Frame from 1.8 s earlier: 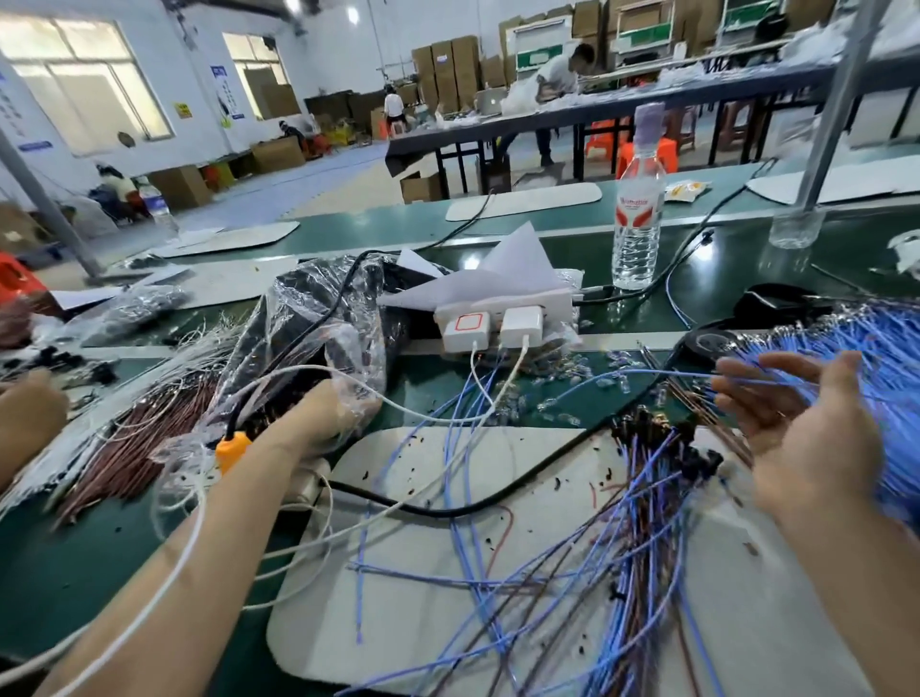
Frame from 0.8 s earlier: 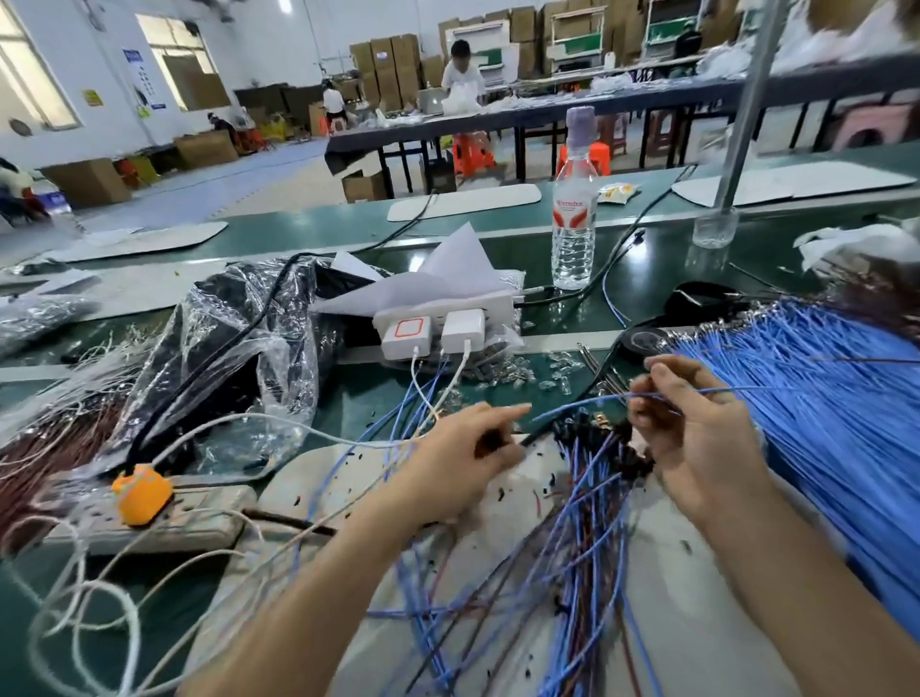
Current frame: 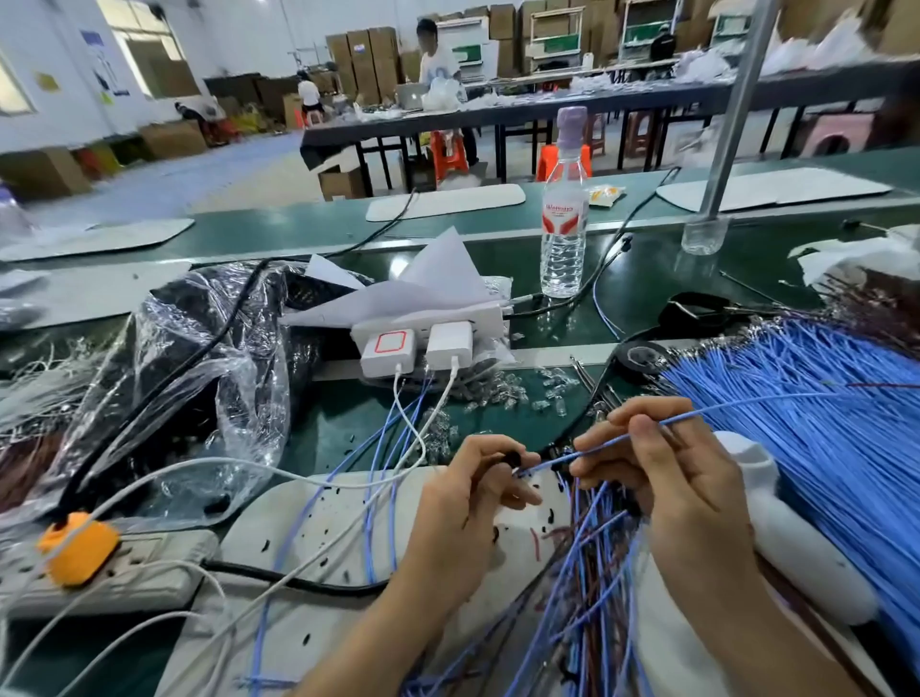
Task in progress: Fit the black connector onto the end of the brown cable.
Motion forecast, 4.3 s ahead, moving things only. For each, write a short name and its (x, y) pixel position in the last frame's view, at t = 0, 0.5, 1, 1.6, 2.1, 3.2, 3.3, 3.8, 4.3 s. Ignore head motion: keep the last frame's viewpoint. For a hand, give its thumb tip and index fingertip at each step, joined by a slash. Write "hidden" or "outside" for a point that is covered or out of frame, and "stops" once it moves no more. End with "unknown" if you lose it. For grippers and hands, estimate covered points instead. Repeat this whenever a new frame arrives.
blue cable: (690, 414) (689, 437) (694, 450) (698, 468) (515, 389) (430, 432) (423, 431) (433, 434) (433, 438)
small black connector: (510, 461) (508, 463) (523, 472) (568, 463) (677, 408) (543, 484) (543, 480) (545, 481) (538, 476)
left hand: (502, 458)/(520, 452) (501, 467)/(516, 461) (520, 473)/(538, 459) (515, 471)/(537, 480) (335, 416)/(333, 389) (529, 481)/(532, 467) (528, 481)/(533, 465) (523, 483)/(543, 473) (551, 501)/(540, 457)
right hand: (640, 421)/(610, 424) (687, 421)/(632, 429) (633, 432)/(582, 443) (564, 449)/(576, 443) (701, 385)/(748, 388) (534, 487)/(544, 469) (533, 487)/(540, 467) (542, 491)/(532, 459) (534, 482)/(545, 472)

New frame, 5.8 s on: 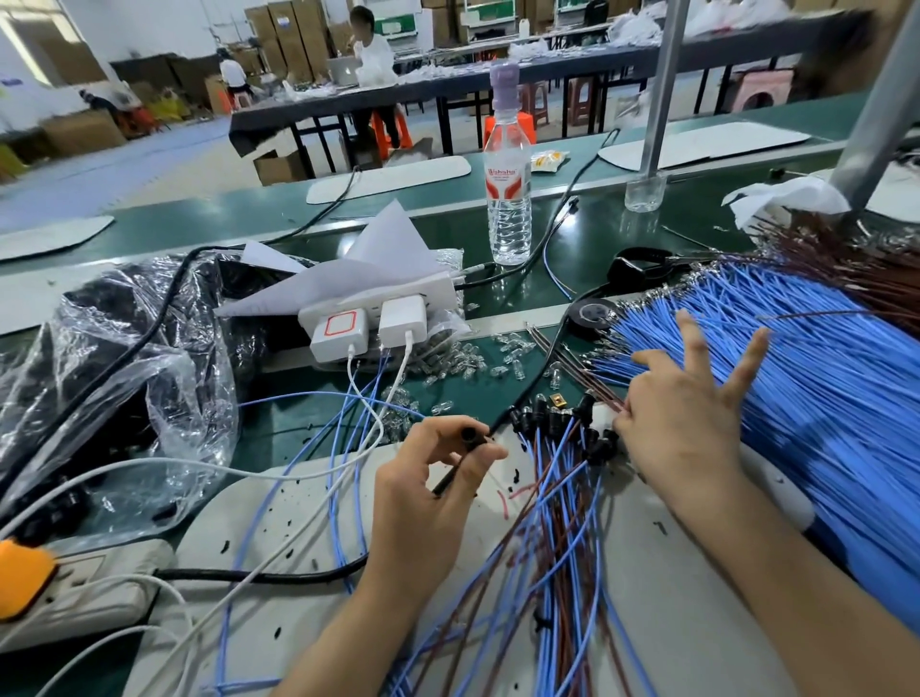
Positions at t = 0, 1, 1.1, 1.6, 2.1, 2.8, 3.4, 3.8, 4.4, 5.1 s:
blue cable: (391, 407) (388, 401) (389, 400) (388, 400) (391, 398) (413, 426) (409, 394) (407, 393) (392, 397) (390, 421)
small black connector: (470, 437) (478, 439) (477, 439) (480, 439) (462, 424) (342, 398) (497, 451) (497, 454) (502, 457) (468, 433)
brown cable: hidden hidden hidden hidden (665, 419) (448, 389) (631, 326) (637, 314) (600, 327) (469, 321)
left hand: (501, 447)/(486, 431) (501, 447)/(497, 438) (503, 446)/(499, 437) (508, 447)/(502, 437) (485, 428)/(487, 412) (338, 392)/(365, 384) (504, 459)/(507, 443) (505, 461)/(509, 449) (513, 460)/(517, 437) (487, 448)/(467, 434)
right hand: (623, 404)/(635, 426) (616, 407)/(631, 421) (622, 404)/(634, 423) (619, 416)/(626, 431) (567, 357)/(583, 368) (540, 416)/(531, 406) (613, 338)/(581, 373) (589, 357)/(563, 395) (517, 402)/(496, 423) (486, 464)/(478, 397)

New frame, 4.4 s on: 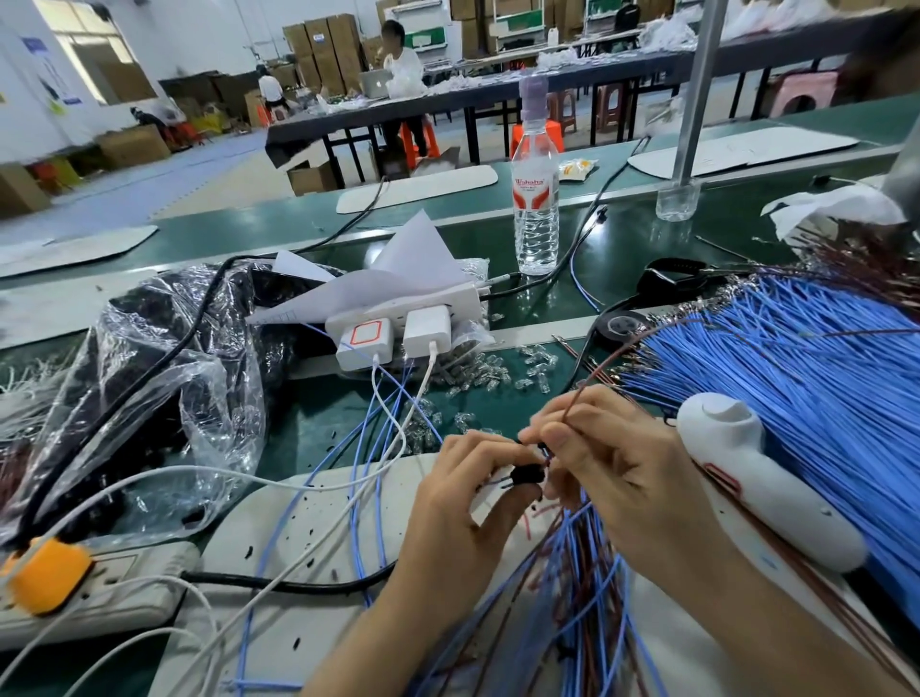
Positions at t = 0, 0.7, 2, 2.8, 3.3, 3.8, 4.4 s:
blue cable: (417, 410) (414, 433) (415, 444) (437, 423) (439, 432) (414, 427) (412, 427)
small black connector: (528, 474) (493, 448) (515, 450) (532, 469) (543, 480) (512, 456) (521, 455)
brown cable: (632, 343) (495, 334) (510, 588) (518, 587) (524, 592) (495, 590) (499, 586)
left hand: (538, 477)/(543, 454) (511, 464)/(491, 448) (530, 461)/(531, 428) (540, 477)/(536, 446) (555, 483)/(550, 457) (528, 459)/(522, 440) (528, 467)/(526, 438)
right hand: (544, 419)/(522, 439) (510, 481)/(504, 411) (512, 519)/(507, 517) (520, 484)/(530, 476) (532, 486)/(529, 481) (572, 433)/(534, 408) (520, 366)/(512, 356)

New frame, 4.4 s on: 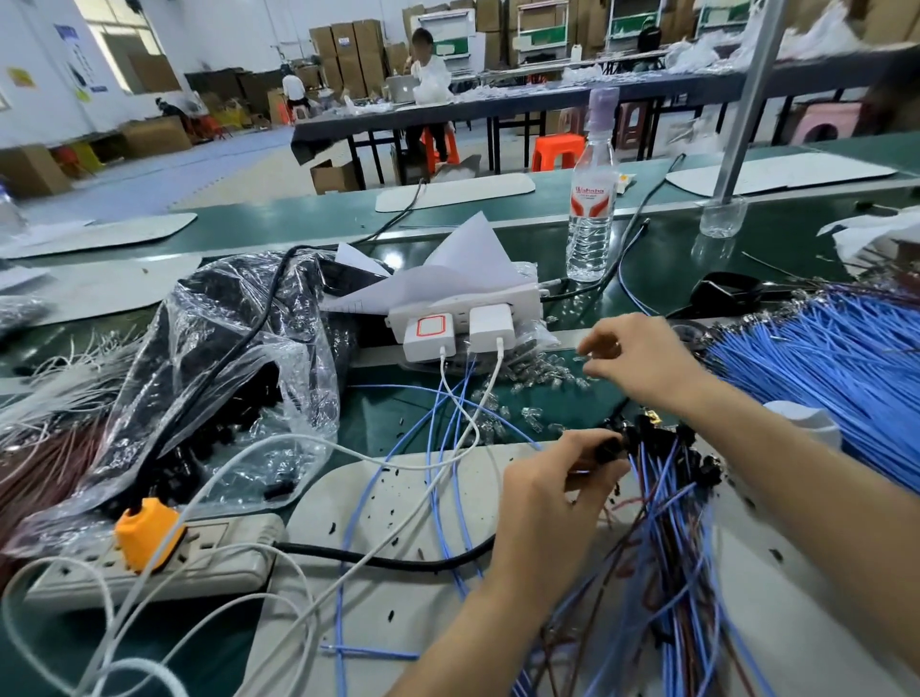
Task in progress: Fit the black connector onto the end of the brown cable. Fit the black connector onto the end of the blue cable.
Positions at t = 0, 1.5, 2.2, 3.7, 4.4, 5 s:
blue cable: (496, 417) (504, 446) (503, 456) (542, 461) (732, 408) (640, 600)
small black connector: (607, 450) (641, 464) (643, 476) (705, 467) (894, 358) (712, 439)
brown cable: (586, 575) (603, 575) (605, 586) (639, 582) (703, 412) (633, 593)
left hand: (615, 461)/(611, 433) (647, 487)/(637, 470) (634, 502)/(634, 489) (647, 475)/(666, 452) (597, 461)/(640, 444) (377, 537)/(371, 571)
right hand: (587, 367)/(579, 357) (649, 462)/(639, 455) (645, 476)/(643, 473) (640, 440)/(613, 487) (790, 351)/(798, 329) (658, 440)/(652, 416)

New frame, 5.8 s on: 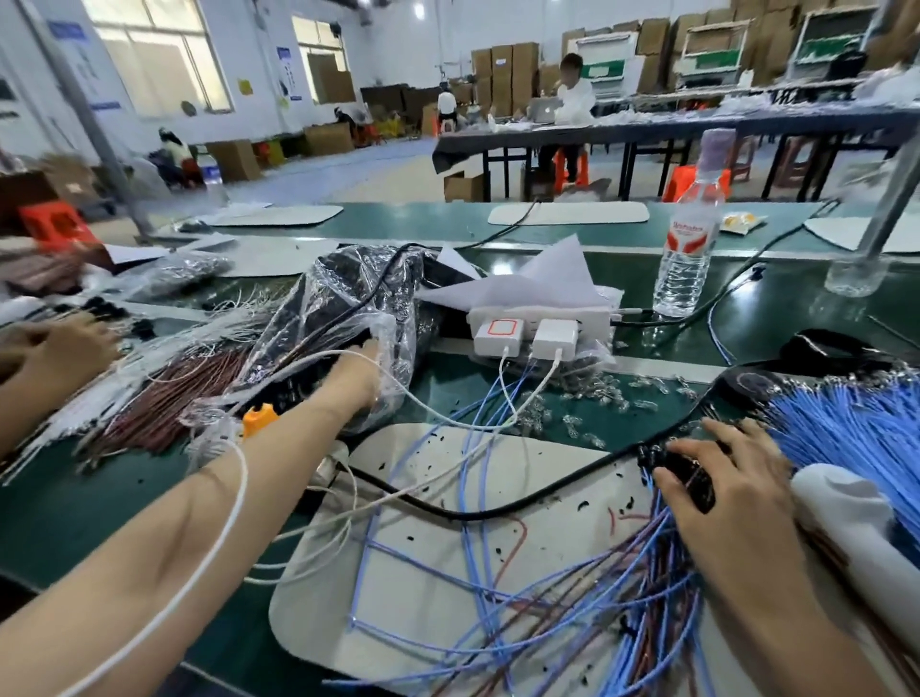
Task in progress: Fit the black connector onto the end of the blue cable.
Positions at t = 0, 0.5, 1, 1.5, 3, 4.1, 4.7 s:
small black connector: hidden hidden hidden hidden (571, 429) (606, 470) (611, 477)
blue cable: hidden hidden hidden hidden (738, 433) (771, 452) (777, 469)
left hand: (369, 378)/(368, 372) (380, 388)/(377, 375) (404, 399)/(386, 435) (438, 409)/(424, 420) (586, 429)/(587, 429) (614, 481)/(621, 457) (622, 486)/(616, 459)
right hand: (659, 479)/(670, 452) (660, 477)/(668, 455) (661, 472)/(666, 455) (660, 471)/(666, 452) (680, 446)/(646, 459) (685, 449)/(655, 459) (650, 451)/(622, 442)

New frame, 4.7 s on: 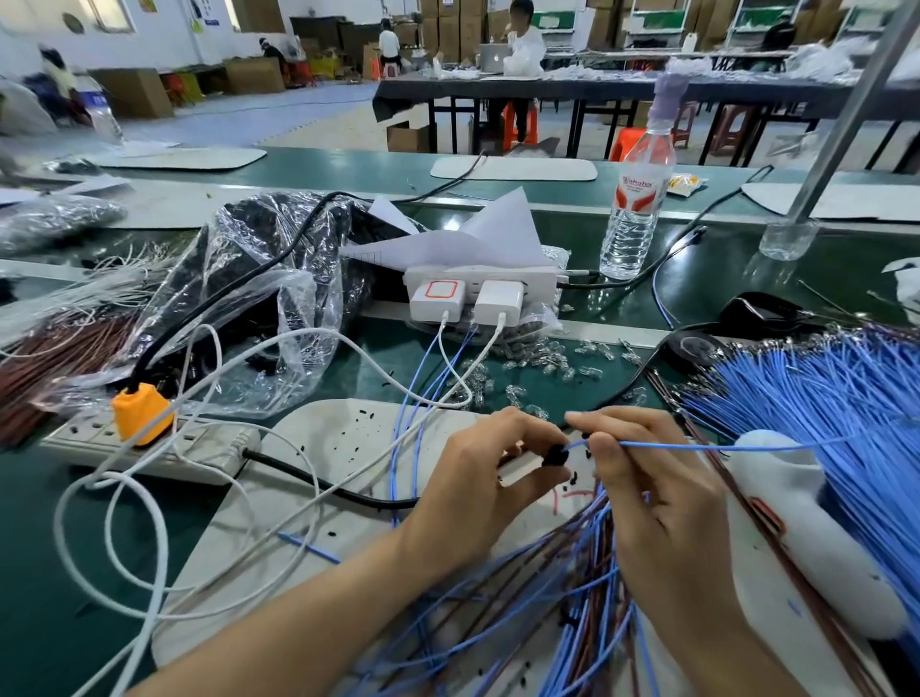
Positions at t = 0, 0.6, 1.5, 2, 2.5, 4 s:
blue cable: (733, 447) (704, 376) (456, 383) (457, 381) (460, 382) (452, 370)
left hand: (566, 465)/(560, 436) (535, 447)/(551, 439) (551, 449)/(560, 434) (550, 453)/(557, 438) (543, 451)/(551, 444) (562, 460)/(582, 427)
right hand: (597, 429)/(567, 419) (578, 445)/(585, 435) (551, 459)/(564, 439) (553, 461)/(561, 444) (557, 463)/(553, 431) (692, 458)/(700, 457)

